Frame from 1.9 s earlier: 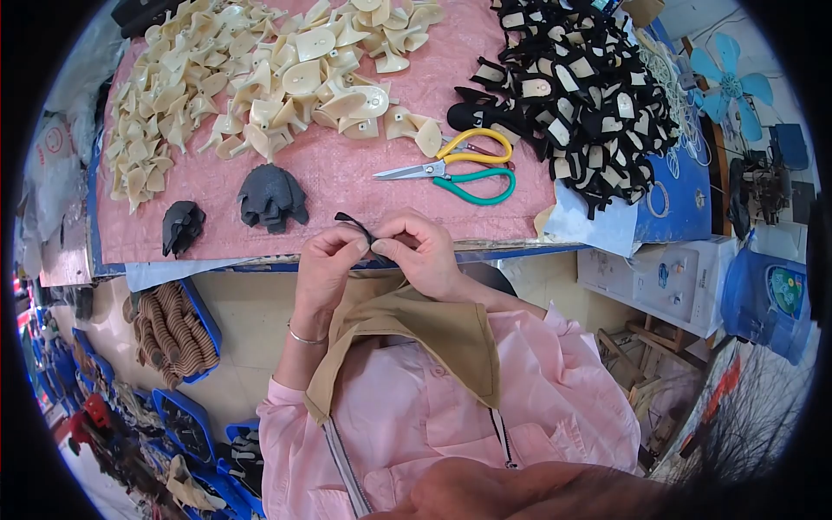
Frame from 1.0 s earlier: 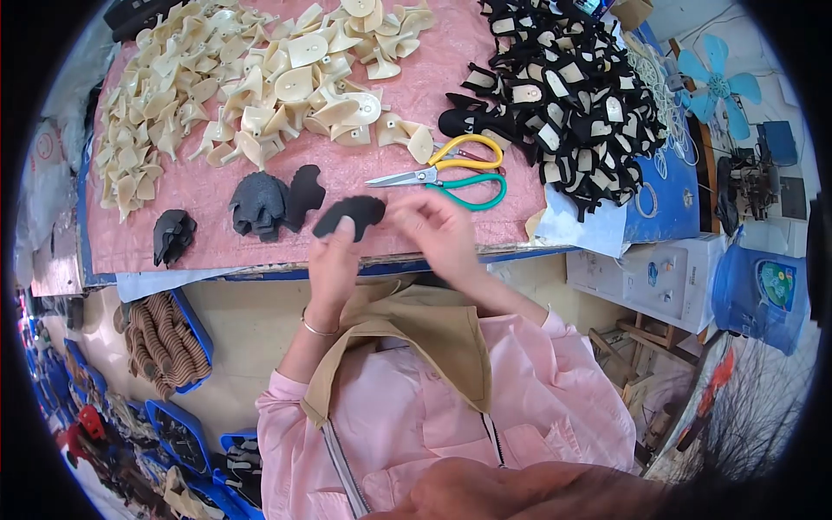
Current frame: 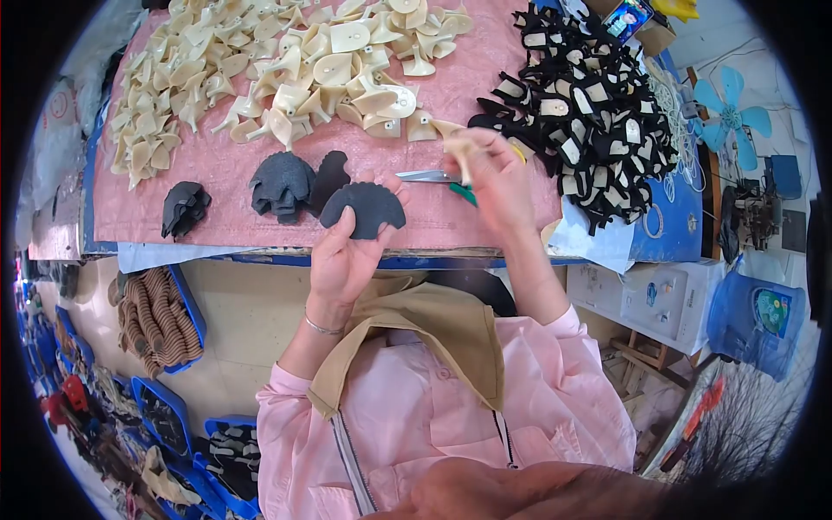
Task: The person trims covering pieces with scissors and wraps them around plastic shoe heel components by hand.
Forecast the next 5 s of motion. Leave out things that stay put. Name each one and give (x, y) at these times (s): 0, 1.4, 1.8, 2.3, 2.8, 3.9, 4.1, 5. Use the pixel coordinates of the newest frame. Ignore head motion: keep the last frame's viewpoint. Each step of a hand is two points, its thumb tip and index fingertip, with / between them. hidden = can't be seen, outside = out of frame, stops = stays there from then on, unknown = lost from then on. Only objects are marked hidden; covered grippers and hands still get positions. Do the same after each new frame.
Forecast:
dark grey fan-shaped covering piece: (364, 208) (363, 212) (363, 212) (363, 211) (363, 216) (413, 278) (403, 286) (403, 296)
cream plastic shoe heel: (460, 153) (392, 214) (391, 213) (390, 215) (385, 218) (414, 269) (408, 282) (404, 286)
left hand: (347, 206)/(373, 176) (362, 214)/(387, 192) unknown
right hand: (466, 147)/(459, 137) (390, 227)/(393, 211) (388, 229)/(392, 212) (387, 232)/(391, 213) (393, 244)/(393, 217) (410, 255)/(404, 254) (408, 266)/(398, 263) (401, 272)/(393, 279)

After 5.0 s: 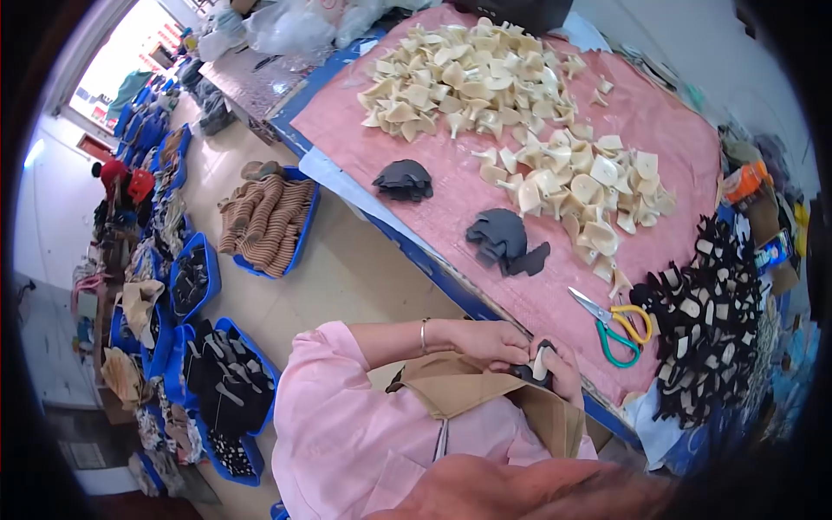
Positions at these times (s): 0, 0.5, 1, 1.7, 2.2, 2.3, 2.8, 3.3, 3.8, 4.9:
dark grey fan-shaped covering piece: (530, 370) (536, 347) (549, 341) (548, 323) (549, 320) (549, 320) (547, 323) (539, 324) (543, 327) (537, 323)
cream plastic shoe heel: (539, 364) (546, 332) (562, 331) (560, 317) (558, 315) (557, 314) (556, 316) (549, 319) (550, 319) (537, 327)
left hand: (525, 359)/(515, 369) (535, 320)/(521, 342) (540, 341)/(552, 320) (551, 329)/(553, 315) (549, 330)/(549, 316) (549, 330)/(549, 317) (547, 327)/(548, 317) (545, 329)/(545, 316) (544, 330)/(544, 323) (538, 311)/(552, 310)
right hand: (545, 353)/(531, 355) (546, 356)/(562, 337) (551, 338)/(568, 330) (558, 331)/(565, 314) (560, 335)/(569, 333) (560, 334)/(568, 333) (559, 332)/(567, 330) (555, 338)/(560, 333) (550, 333)/(560, 330) (528, 334)/(550, 320)

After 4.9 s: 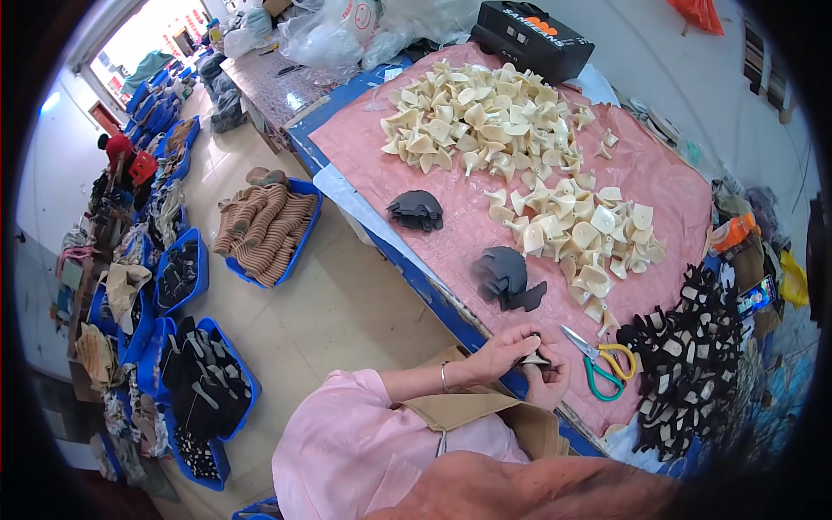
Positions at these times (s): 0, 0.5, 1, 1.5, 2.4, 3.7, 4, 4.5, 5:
dark grey fan-shaped covering piece: (533, 354) (531, 357) (544, 360) (530, 366) (534, 363) (520, 355) (529, 364) (520, 369) (529, 366)
cream plastic shoe heel: (533, 357) (532, 364) (542, 369) (524, 373) (534, 371) (521, 367) (532, 370) (526, 373) (533, 368)
left hand: (536, 342)/(548, 342) (532, 333)/(543, 344) (535, 361)/(541, 359) (528, 355)/(536, 352) (528, 367)/(542, 354) (522, 354)/(527, 347) (534, 356)/(541, 349) (530, 359)/(536, 353) (522, 353)/(527, 348)
right hand: (523, 364)/(544, 352) (523, 368)/(543, 360) (534, 369)/(546, 359) (529, 373)/(533, 365) (528, 372)/(537, 359) (527, 373)/(532, 367) (532, 371)/(540, 365) (527, 374)/(534, 371) (538, 371)/(547, 360)

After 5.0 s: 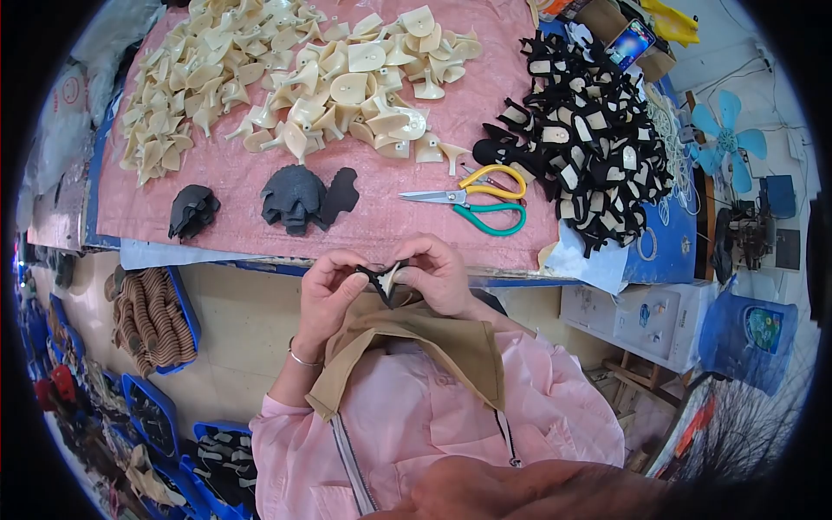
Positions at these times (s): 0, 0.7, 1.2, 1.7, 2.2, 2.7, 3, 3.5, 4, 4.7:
dark grey fan-shaped covering piece: (381, 281) (402, 250) (405, 243) (413, 240) (400, 282) (419, 331) (404, 316) (387, 277) (387, 272) (423, 241)
cream plastic shoe heel: (386, 279) (401, 264) (407, 254) (418, 247) (405, 290) (422, 325) (406, 308) (395, 285) (394, 280) (431, 246)
left hand: (359, 277)/(362, 265) (393, 277)/(395, 258) (378, 253)/(379, 255) (387, 275)/(386, 259) (427, 292)/(416, 279) (452, 336)/(440, 328) (432, 326)/(424, 322) (417, 289)/(408, 254) (413, 278)/(411, 267) (389, 242)/(387, 235)
right hand: (398, 276)/(397, 258) (426, 254)/(400, 250) (420, 265)/(413, 235) (428, 258)/(421, 229) (436, 246)/(419, 240) (400, 308)/(380, 331) (394, 292)/(369, 311) (406, 254)/(380, 273) (405, 267)/(385, 258) (435, 222)/(431, 224)

